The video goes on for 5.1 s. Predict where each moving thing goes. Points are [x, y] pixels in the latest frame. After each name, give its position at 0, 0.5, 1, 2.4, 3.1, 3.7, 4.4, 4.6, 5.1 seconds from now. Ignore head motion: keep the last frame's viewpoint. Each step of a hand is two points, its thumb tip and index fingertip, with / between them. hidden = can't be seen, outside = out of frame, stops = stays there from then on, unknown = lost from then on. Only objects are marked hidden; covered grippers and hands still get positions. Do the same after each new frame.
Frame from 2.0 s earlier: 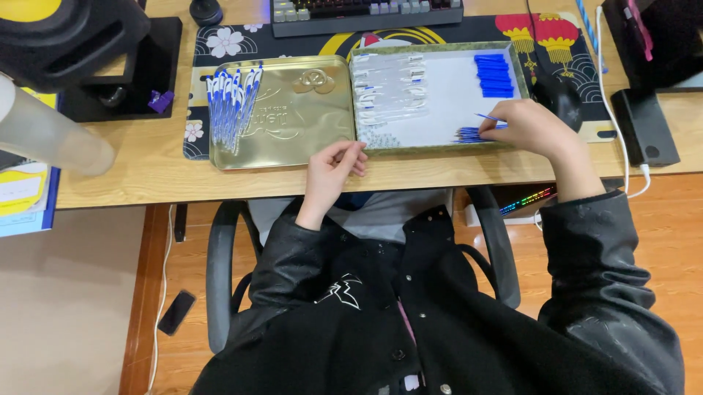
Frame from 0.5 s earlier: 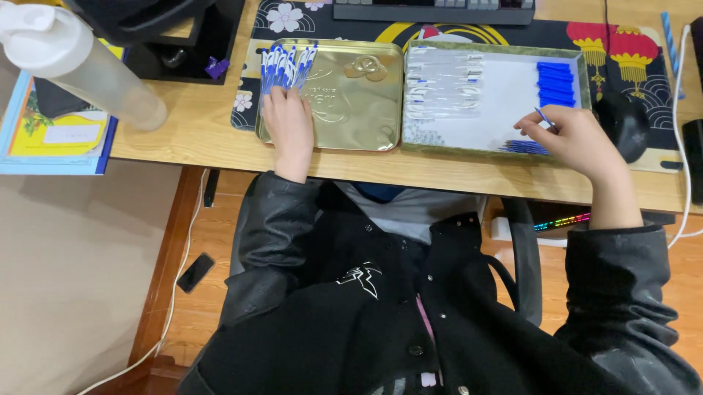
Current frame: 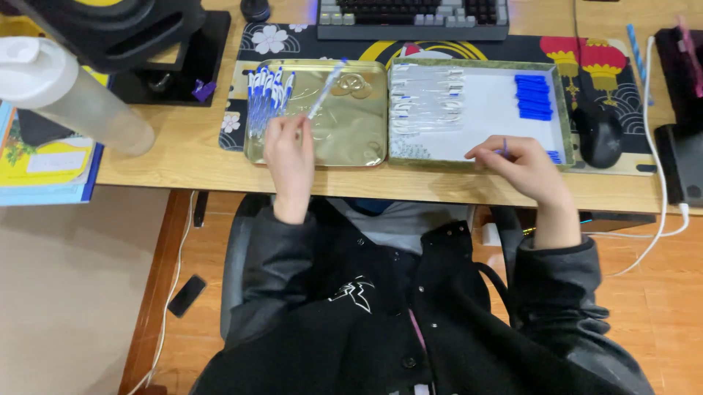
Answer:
thin blue ink refill: [504, 147] [474, 187] [474, 189] [454, 191] [476, 194] [491, 191] [654, 65] [600, 71] [579, 90]
clear pen with white clip: [325, 91] [447, 189] [426, 175] [421, 187] [424, 197] [422, 203] [412, 187] stops
blue pen plunger: [344, 61] [461, 181] [433, 159] [421, 178] [439, 189] [447, 189] [587, 80] [563, 89] [545, 106]
left hand: [310, 125]/[308, 120] [435, 195]/[444, 186] [421, 186]/[425, 171] [425, 194]/[421, 178] [432, 203]/[422, 188] [432, 209]/[428, 195] [416, 181]/[420, 168] stops
right hand: [478, 151]/[468, 157] [446, 186]/[441, 180] [463, 178]/[444, 181] [439, 188]/[430, 186] [439, 188]/[438, 181] [450, 186]/[448, 181] [587, 77]/[589, 73] [560, 72]/[562, 71] [560, 106]/[556, 105]

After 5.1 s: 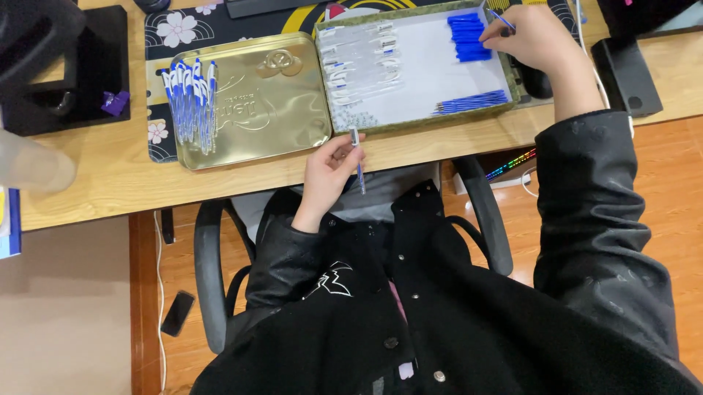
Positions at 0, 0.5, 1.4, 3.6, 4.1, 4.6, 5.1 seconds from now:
thin blue ink refill: [504, 22] [487, 35] hidden hidden hidden [393, 58] [387, 76]
thin blue ink refill: hidden hidden [377, 167] [330, 107] [345, 113] [357, 114] [351, 109]
left hand: [361, 152]/[362, 139] [361, 150]/[363, 137] [344, 142]/[343, 128] [337, 137]/[341, 124] [339, 139]/[341, 129] [356, 141]/[354, 122] [349, 137]/[352, 129]
right hand: [489, 42]/[485, 42] [485, 54]/[487, 51] [386, 179]/[359, 152] unknown

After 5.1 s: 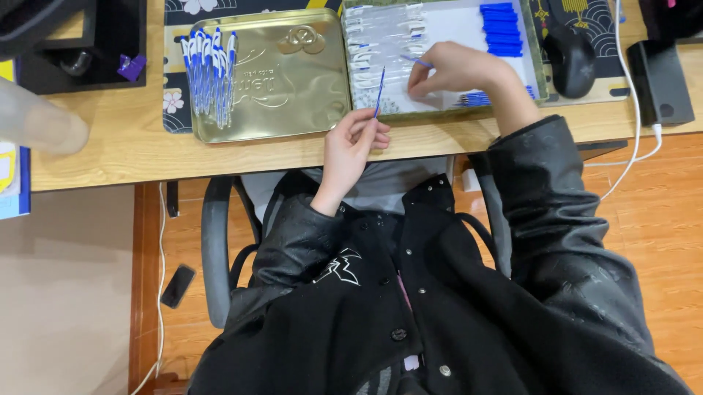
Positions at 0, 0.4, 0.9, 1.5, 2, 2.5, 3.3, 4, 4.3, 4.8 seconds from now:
thin blue ink refill: [418, 61] [399, 62] [462, 62] [501, 67] [495, 67] [498, 64] [456, 95] [462, 131] [437, 144] [439, 154]
thin blue ink refill: [380, 93] [375, 95] [417, 83] [486, 91] [489, 94] hidden hidden hidden hidden hidden
clear pen with white clip: hidden hidden hidden hidden hidden hidden hidden [414, 144] [397, 151] [377, 140]
blue pen plunger: hidden hidden hidden hidden hidden hidden hidden [434, 112] [403, 134] [382, 120]
left hand: [375, 122]/[379, 114] [374, 122]/[376, 115] [380, 126]/[386, 120] [379, 126]/[387, 124] [377, 128]/[386, 126] [286, 71]/[293, 64] [234, 86]/[224, 82] [396, 172]/[403, 148] [392, 159]/[405, 160] [379, 150]/[376, 142]
right hand: [413, 92]/[413, 94] [393, 87]/[390, 89] [418, 77]/[416, 76] [496, 88]/[495, 92] [493, 92]/[494, 97] [486, 79]/[497, 88] [448, 102]/[441, 101] [430, 127]/[441, 112] [398, 148]/[398, 136] [415, 140]/[394, 140]

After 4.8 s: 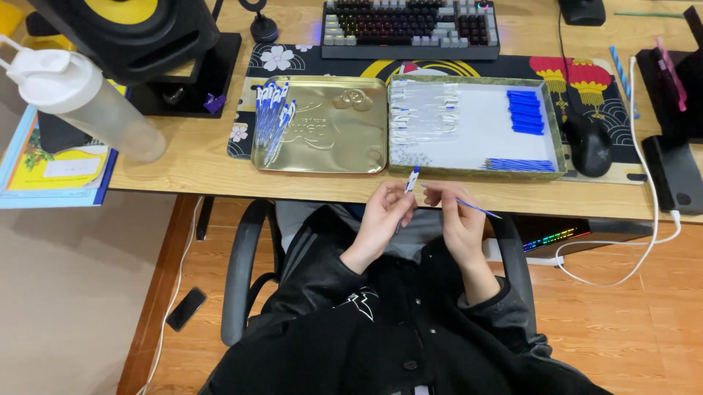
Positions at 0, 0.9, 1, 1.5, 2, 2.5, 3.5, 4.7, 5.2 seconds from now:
thin blue ink refill: [466, 203] [437, 210] [443, 207] [447, 211] [450, 202] [472, 191] [489, 195] [539, 87] [454, 177]
clear pen with white clip: [410, 187] [401, 187] [404, 188] [401, 186] [407, 193] [413, 200] [411, 210] [390, 169] [407, 178]
blue pen plunger: [416, 170] [390, 171] [395, 173] [391, 172] [403, 185] [417, 186] [446, 197] [531, 99] hidden
left hand: [411, 195]/[409, 188] [400, 190]/[399, 178] [404, 192]/[401, 180] [402, 191]/[401, 180] [411, 202]/[407, 186] [418, 207]/[412, 192] [420, 211]/[419, 202] [386, 178]/[389, 149] [394, 155]/[387, 141]
right hand: [445, 189]/[426, 186] [415, 196]/[408, 190] [418, 194]/[411, 190] [420, 194]/[413, 189] [422, 194]/[414, 191] [462, 180]/[433, 184] [457, 192]/[457, 185] [533, 97]/[552, 112] [438, 189]/[428, 163]

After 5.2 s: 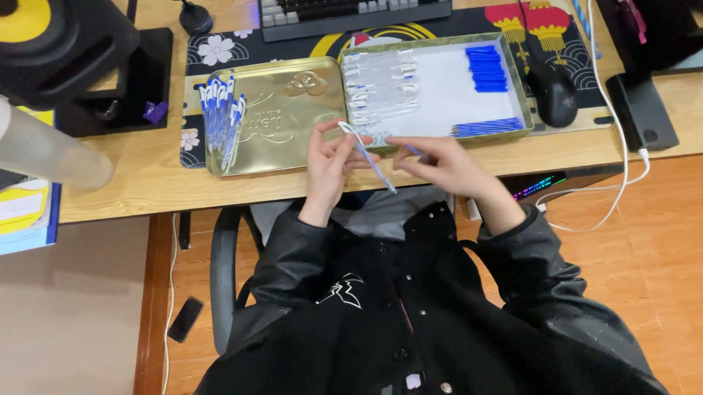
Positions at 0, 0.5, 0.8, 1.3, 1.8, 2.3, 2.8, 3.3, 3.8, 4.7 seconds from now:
thin blue ink refill: [414, 150] [393, 150] [400, 110] [459, 45] [400, 91] [404, 106] [387, 127] [494, 108] [425, 75] [382, 38]
clear pen with white clip: [368, 158] [369, 147] [381, 113] [440, 47] [368, 79] [387, 107] [359, 123] [478, 112] [414, 64] [372, 51]
thin blue ink refill: [372, 163] [354, 161] [342, 142] [338, 126] [342, 134] [316, 131] [342, 139] [475, 125] [459, 115] [459, 115]
left hand: [350, 137]/[341, 122] [344, 133]/[340, 130] [362, 141]/[364, 135] [355, 150]/[359, 143] [356, 150]/[360, 143] [351, 146]/[354, 143] [366, 157]/[367, 143] [363, 153]/[367, 141] stops
right hand: [400, 166]/[385, 141] [364, 157]/[361, 142] [373, 120]/[369, 112] [434, 48]/[423, 54] [365, 106]/[365, 107] [392, 125]/[401, 132] [365, 138]/[361, 135] [492, 119]/[502, 118] [427, 79]/[425, 61] [384, 41]/[382, 35]

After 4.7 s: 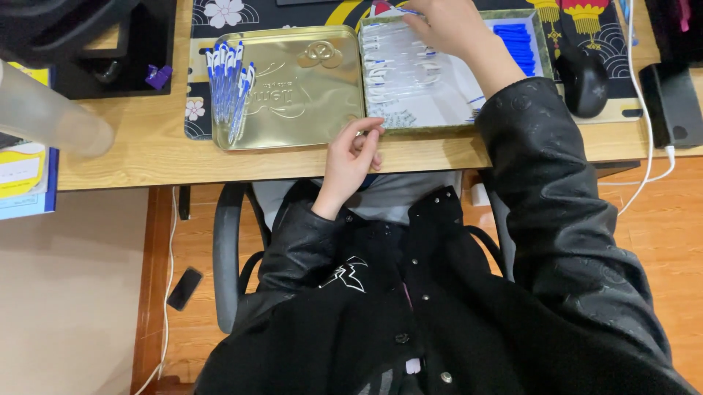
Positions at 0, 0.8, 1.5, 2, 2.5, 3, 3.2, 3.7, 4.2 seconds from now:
thin blue ink refill: [406, 10] [506, 45] [511, 93] [501, 113] [449, 162] [435, 162] [431, 163] [436, 152] [449, 144]
clear pen with white clip: hidden hidden hidden [265, 87] [402, 135] [391, 145] [387, 144] [393, 155] [392, 154]
blue pen plunger: hidden hidden hidden [268, 70] [412, 115] [374, 118] [370, 120] [384, 138] [394, 140]
left hand: [377, 134]/[383, 123] [280, 97]/[272, 87] [248, 98]/[243, 87] [270, 99]/[260, 96] [389, 140]/[390, 137] [391, 144]/[386, 125] [389, 144]/[382, 130] [401, 155]/[390, 136] [401, 161]/[392, 142]
right hand: [408, 14]/[406, 7] [500, 59]/[481, 64] [503, 92]/[477, 108] [488, 108]/[468, 114] [429, 147]/[415, 142] [414, 151]/[403, 145] [411, 153]/[401, 146] [414, 148]/[402, 146] [443, 137]/[422, 130]

